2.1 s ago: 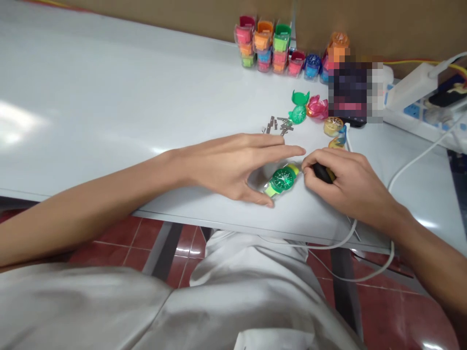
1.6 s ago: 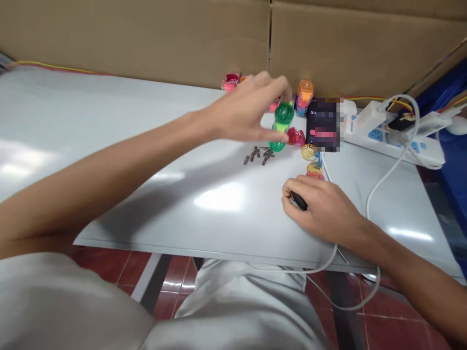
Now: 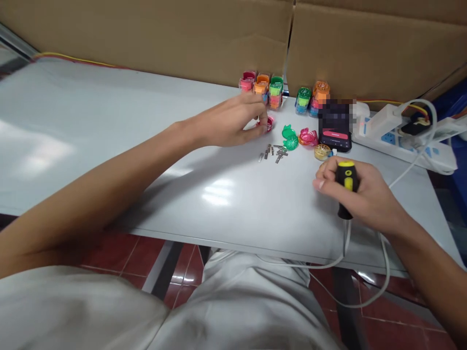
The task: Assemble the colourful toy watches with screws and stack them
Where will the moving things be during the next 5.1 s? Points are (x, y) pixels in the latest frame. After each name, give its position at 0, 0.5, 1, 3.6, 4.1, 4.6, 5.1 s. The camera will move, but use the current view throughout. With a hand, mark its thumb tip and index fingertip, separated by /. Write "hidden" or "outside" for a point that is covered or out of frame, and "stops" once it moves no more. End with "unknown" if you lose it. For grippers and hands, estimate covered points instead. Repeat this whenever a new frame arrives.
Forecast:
pink toy watch body: (268, 123) (248, 127) (265, 183) (280, 190) (280, 197) (275, 200) (268, 196)
black and yellow screwdriver: (347, 189) (340, 162) (338, 155) (340, 175) (338, 177) (335, 182) (340, 170)
left hand: (267, 134)/(266, 131) (251, 138)/(248, 133) (259, 189)/(264, 191) (268, 185)/(270, 191) (272, 190)/(281, 193) (274, 197)/(282, 200) (262, 189)/(263, 194)
right hand: (314, 182)/(330, 189) (345, 145)/(334, 157) (342, 145)/(334, 149) (335, 165)/(332, 168) (332, 168)/(327, 170) (331, 172)/(327, 175) unknown

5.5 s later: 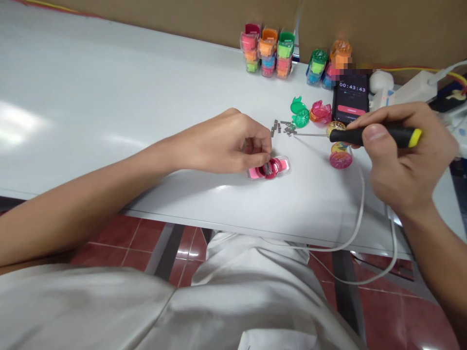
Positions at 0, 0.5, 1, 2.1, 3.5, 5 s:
pink toy watch body: (269, 169) (269, 169) (269, 169) (269, 169) (279, 173) (279, 175)
black and yellow screwdriver: (369, 136) (371, 143) (371, 151) (373, 151) (370, 154) (374, 152)
left hand: (266, 159)/(265, 164) (270, 152)/(271, 155) (280, 152)/(283, 149) (279, 149)/(283, 151) (273, 183)/(279, 176) (277, 183)/(276, 180)
right hand: (374, 128)/(359, 121) (375, 136)/(362, 126) (375, 146)/(366, 131) (374, 150)/(374, 132) (335, 176)/(379, 126) (337, 177)/(394, 122)

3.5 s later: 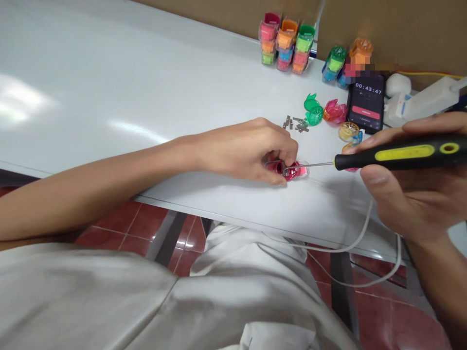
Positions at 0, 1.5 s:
right hand: (350, 176)/(412, 126) (352, 178)/(431, 122)

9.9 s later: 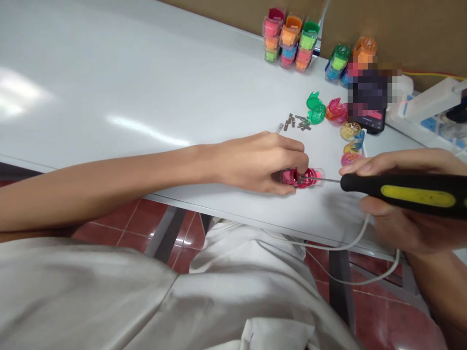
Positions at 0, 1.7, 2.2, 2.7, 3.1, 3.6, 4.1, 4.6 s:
pink toy watch body: (303, 177) (310, 184) (309, 184) (310, 174) (305, 158) (307, 162) (310, 164) (308, 159)
black and yellow screwdriver: hidden hidden hidden outside (392, 139) (381, 146) (368, 159) (367, 163)
round pink watch cover: (352, 159) (352, 159) (352, 159) (352, 159) (352, 159) (351, 159) (320, 164) (321, 157)
left hand: (291, 184)/(302, 181) (304, 195)/(312, 184) (303, 193)/(308, 183) (303, 184)/(298, 178) (297, 169)/(300, 156) (295, 168)/(306, 160) (320, 180)/(323, 159) (321, 172)/(325, 152)

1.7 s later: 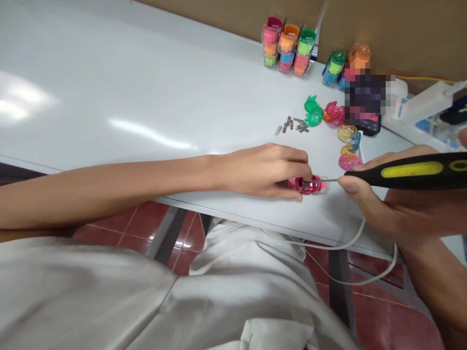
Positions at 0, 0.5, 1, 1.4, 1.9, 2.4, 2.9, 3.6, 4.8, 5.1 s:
pink toy watch body: (308, 185) (308, 184) (309, 175) (304, 159) (306, 163) (308, 165) (306, 160) (305, 163) (307, 159) (304, 160)
black and yellow screwdriver: hidden hidden (457, 131) (387, 140) (377, 147) (363, 160) (363, 163) (356, 161) (353, 171) (335, 174)
round pink watch cover: (350, 162) (350, 162) (350, 162) (350, 162) (348, 160) (317, 165) (318, 158) (309, 162) (310, 157) (309, 158)
left hand: (303, 195)/(310, 184) (302, 194)/(307, 184) (302, 184)/(297, 179) (296, 170)/(298, 158) (294, 168)/(305, 161) (318, 180)/(320, 159) (319, 172)/(322, 153) (299, 167)/(320, 160) (301, 165)/(314, 154) (303, 168)/(314, 156)

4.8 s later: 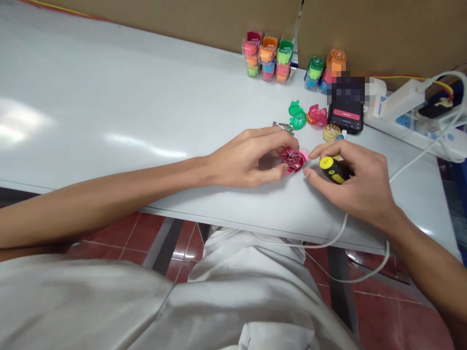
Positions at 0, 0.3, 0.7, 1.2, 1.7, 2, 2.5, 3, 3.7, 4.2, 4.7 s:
pink toy watch body: (291, 161) (289, 163) (289, 163) (289, 163) (289, 164) (289, 165) (287, 172) (285, 178) (282, 175) (314, 66) (314, 61)
black and yellow screwdriver: (334, 170) (320, 174) (319, 174) (319, 174) (319, 174) (320, 173) (320, 174) (320, 176) (312, 186) (306, 187) (304, 188)
round pink watch cover: (292, 159) (291, 161) (290, 162) (290, 162) (290, 163) (290, 165) (288, 170) (286, 176) (284, 169) (321, 54) (322, 51)
left hand: (285, 168)/(298, 156) (288, 171)/(298, 158) (285, 172)/(297, 163) (284, 170)/(296, 163) (284, 172)/(293, 166) (281, 175)/(291, 170) (275, 189)/(284, 177) (282, 199)/(286, 180) (281, 202)/(289, 172) (315, 92)/(316, 62) (316, 77)/(315, 57)
right hand: (310, 173)/(320, 167) (306, 174)/(316, 171) (305, 175)/(315, 171) (304, 175)/(315, 171) (305, 175)/(314, 172) (306, 174)/(314, 171) (305, 176)/(312, 172) (304, 177)/(306, 175) (298, 189)/(299, 185) (297, 190)/(302, 190) (295, 190)/(302, 190)

